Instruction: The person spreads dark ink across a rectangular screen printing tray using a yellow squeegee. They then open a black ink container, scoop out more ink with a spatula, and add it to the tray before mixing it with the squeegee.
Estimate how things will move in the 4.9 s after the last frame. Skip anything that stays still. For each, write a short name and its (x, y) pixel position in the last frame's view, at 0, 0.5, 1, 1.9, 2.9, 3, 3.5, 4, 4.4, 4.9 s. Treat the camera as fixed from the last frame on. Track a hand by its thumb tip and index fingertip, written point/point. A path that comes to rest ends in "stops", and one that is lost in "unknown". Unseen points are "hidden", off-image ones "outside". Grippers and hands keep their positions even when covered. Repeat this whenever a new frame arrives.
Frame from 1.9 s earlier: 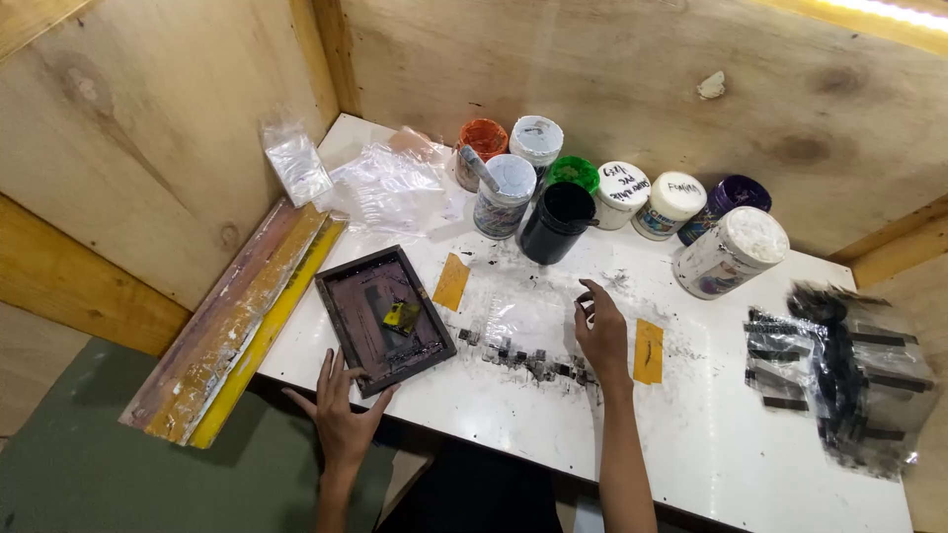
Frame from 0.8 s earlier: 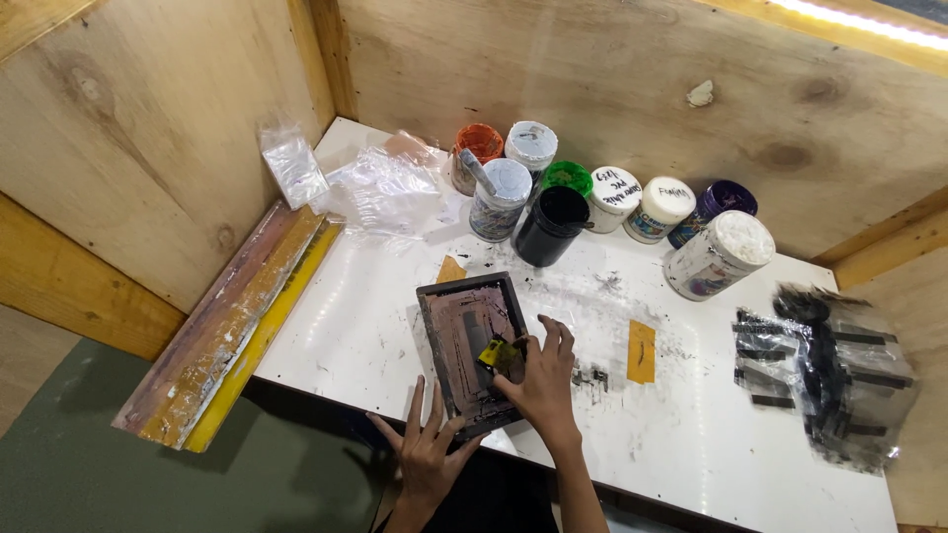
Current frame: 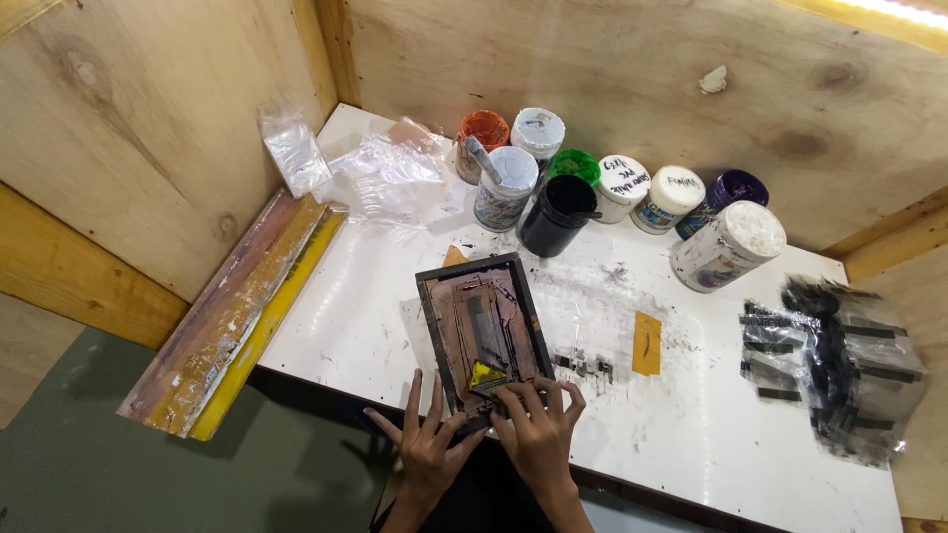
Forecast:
dark rectangular screen printing frame: (484, 342) (501, 352) (457, 304) (504, 305) stops
small yellow squeegee: (489, 379) (541, 333) (582, 288) (604, 292) (517, 341) (516, 348) (512, 353) (510, 352) (503, 355) (500, 355)
left hand: (487, 424)/(467, 417) (482, 422)/(464, 404) (432, 379)/(414, 359) (477, 365)/(463, 349) (484, 371)/(470, 351) (484, 370)/(472, 346) (487, 371)/(457, 309) (512, 371)/(476, 307) stops
right hand: (493, 408)/(498, 391) (549, 350)/(560, 336) (591, 299)/(602, 291) (607, 303)/(616, 299) (531, 337)/(532, 327) (530, 345)/(532, 334) (519, 350)/(525, 340) (517, 350)/(520, 341) (510, 352)/(512, 342) (508, 354)/(509, 343)

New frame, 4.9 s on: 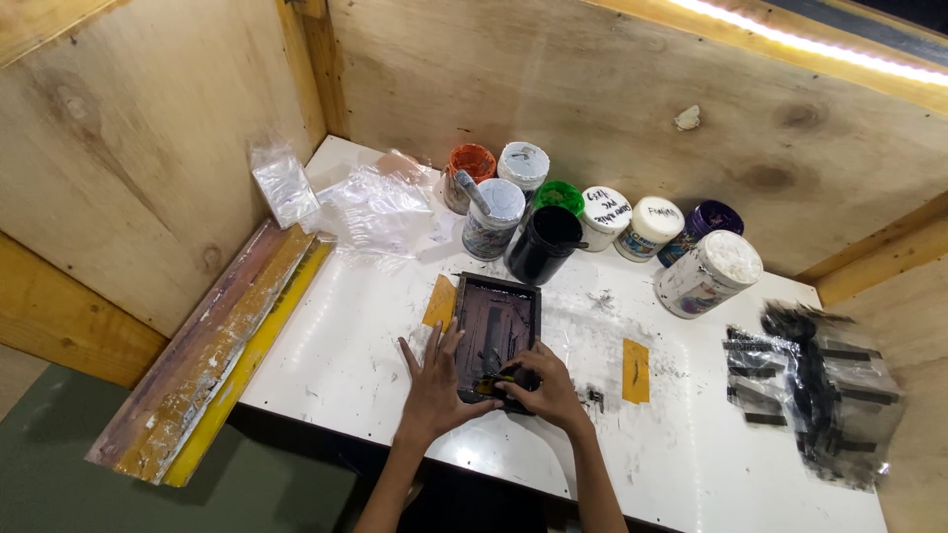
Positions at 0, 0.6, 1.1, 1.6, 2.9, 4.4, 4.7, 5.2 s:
small yellow squeegee: (490, 385) (493, 379) (495, 378) (494, 376) (502, 326) (515, 299) (503, 300) (496, 331)
right hand: (499, 384)/(499, 373) (498, 376)/(503, 366) (497, 379)/(502, 361) (502, 377)/(506, 366) (507, 330)/(512, 317) (512, 298)/(512, 292) (512, 310)/(509, 302) (508, 344)/(500, 335)

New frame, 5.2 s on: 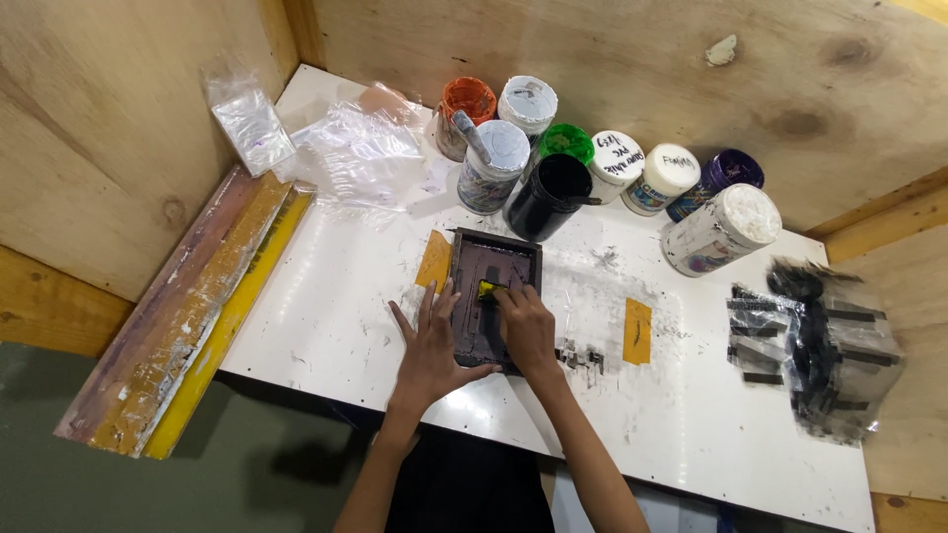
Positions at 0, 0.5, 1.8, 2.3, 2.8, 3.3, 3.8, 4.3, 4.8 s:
dark rectangular screen printing frame: (493, 299) (492, 298) (493, 300) (491, 300) (490, 305) (491, 305) (428, 291) (504, 299) (539, 306)
small yellow squeegee: (492, 292) (485, 319) (485, 283) (476, 324) (514, 304) (554, 278) (559, 276) (597, 274) (608, 278)
left hand: (500, 366)/(463, 299) (497, 364)/(463, 300) (500, 368)/(461, 297) (496, 367)/(459, 300) (498, 375)/(457, 302) (483, 367)/(454, 337) (413, 368)/(381, 356) (494, 374)/(463, 361) (526, 373)/(497, 360)
right hand: (504, 305)/(496, 295) (500, 334)/(491, 324) (496, 291)/(489, 283) (495, 334)/(485, 325) (515, 313)/(530, 326) (556, 287)/(553, 275) (566, 282)/(564, 271) (605, 285)/(598, 274) (614, 286)/(611, 272)

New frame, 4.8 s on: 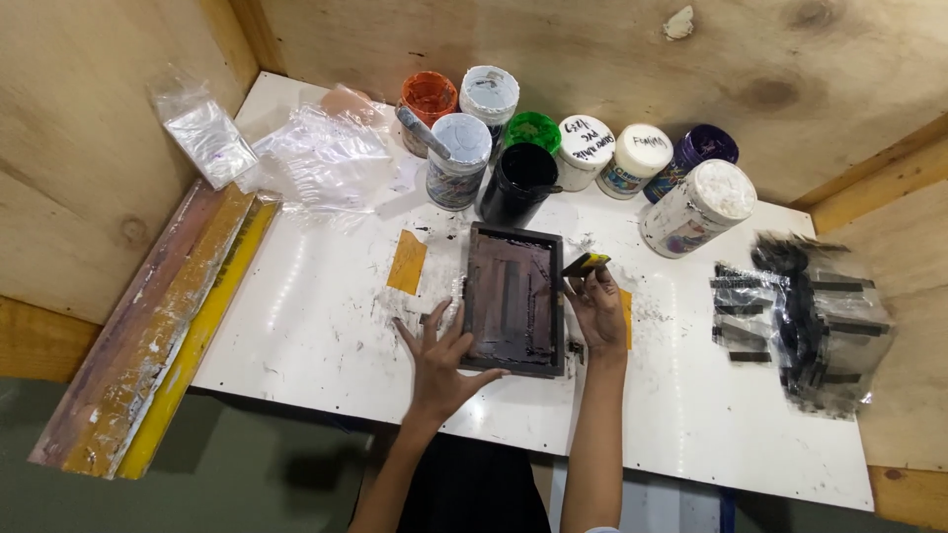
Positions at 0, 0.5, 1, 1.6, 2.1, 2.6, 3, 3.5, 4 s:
dark rectangular screen printing frame: (512, 299) (534, 303) (540, 302) (560, 303) (620, 321) (537, 301) stops
small yellow squeegee: (585, 265) (595, 271) (604, 272) (647, 296) (738, 335) (641, 302) (656, 321) (636, 320) (619, 273)
left hand: (503, 368)/(472, 357) (528, 370)/(499, 359) (534, 369)/(504, 350) (552, 376)/(518, 321) (651, 417)/(604, 355) (525, 369)/(491, 314) (520, 366)/(493, 312) (522, 368)/(490, 310) (526, 374)/(492, 308)
right hand: (592, 273)/(588, 259) (601, 276)/(596, 270) (609, 278)/(607, 269) (649, 300)/(647, 289) (704, 326)/(720, 322) (644, 303)/(640, 299) (654, 319)/(654, 314) (638, 326)/(637, 313) (626, 281)/(627, 274)

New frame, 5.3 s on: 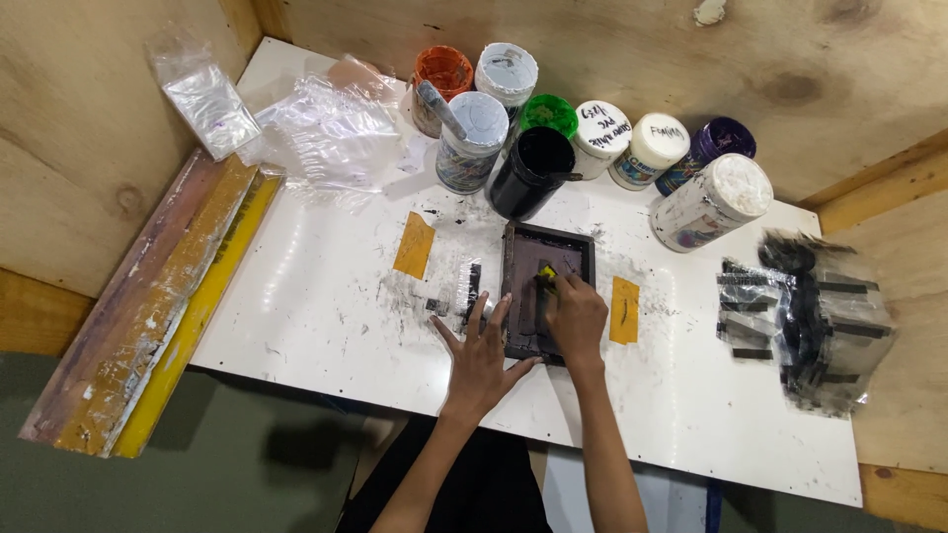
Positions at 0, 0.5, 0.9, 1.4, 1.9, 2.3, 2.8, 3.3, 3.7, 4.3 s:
small yellow squeegee: (548, 275) (543, 315) (538, 338) (556, 257) (541, 316) (546, 324) (528, 326) (555, 323) (555, 331) (549, 317)
right hand: (552, 292)/(553, 283) (562, 328)/(549, 319) (558, 349)/(545, 343) (571, 261)/(570, 259) (564, 323)/(549, 316) (565, 333)/(561, 325) (526, 329)/(545, 330) (557, 326)/(571, 333) (566, 333)/(569, 325) (557, 322)/(565, 307)

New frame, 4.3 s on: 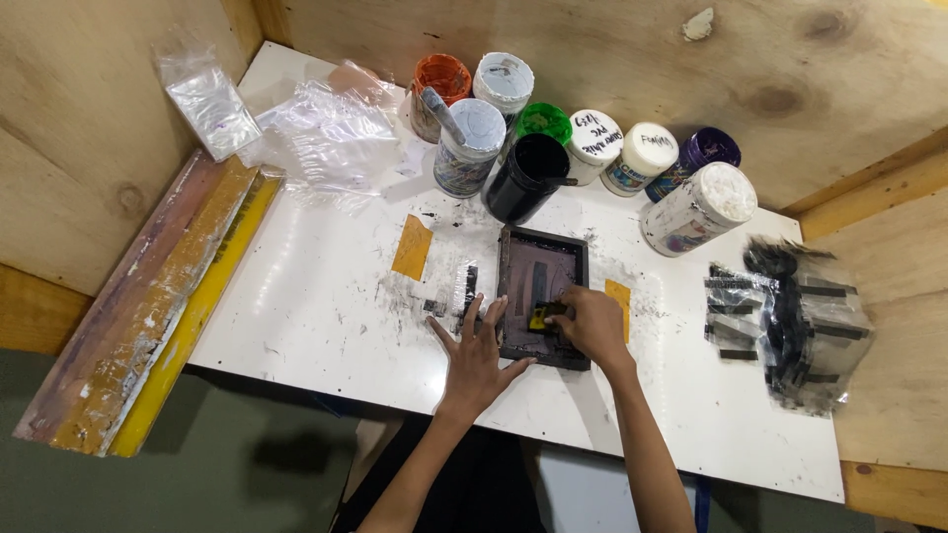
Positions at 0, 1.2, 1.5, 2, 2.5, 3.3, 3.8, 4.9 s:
dark rectangular screen printing frame: (542, 296) (544, 299) (546, 298) (549, 299) (559, 301) (445, 315) (470, 307) (496, 293)
small yellow squeegee: (545, 317) (542, 254) (546, 255) (584, 252) (575, 260) (651, 263) (653, 265) (659, 268)
left hand: (533, 357)/(503, 304) (534, 359)/(505, 300) (533, 360)/(505, 303) (523, 360)/(508, 312) (527, 363)/(539, 346) (397, 400)/(390, 392) (432, 388)/(424, 373) (458, 363)/(450, 348)
right hand: (553, 321)/(561, 307) (548, 258)/(560, 241) (552, 255)/(559, 243) (586, 262)/(586, 252) (576, 269)/(576, 262) (645, 272)/(654, 273) (650, 273)/(654, 275) (638, 292)/(656, 283)

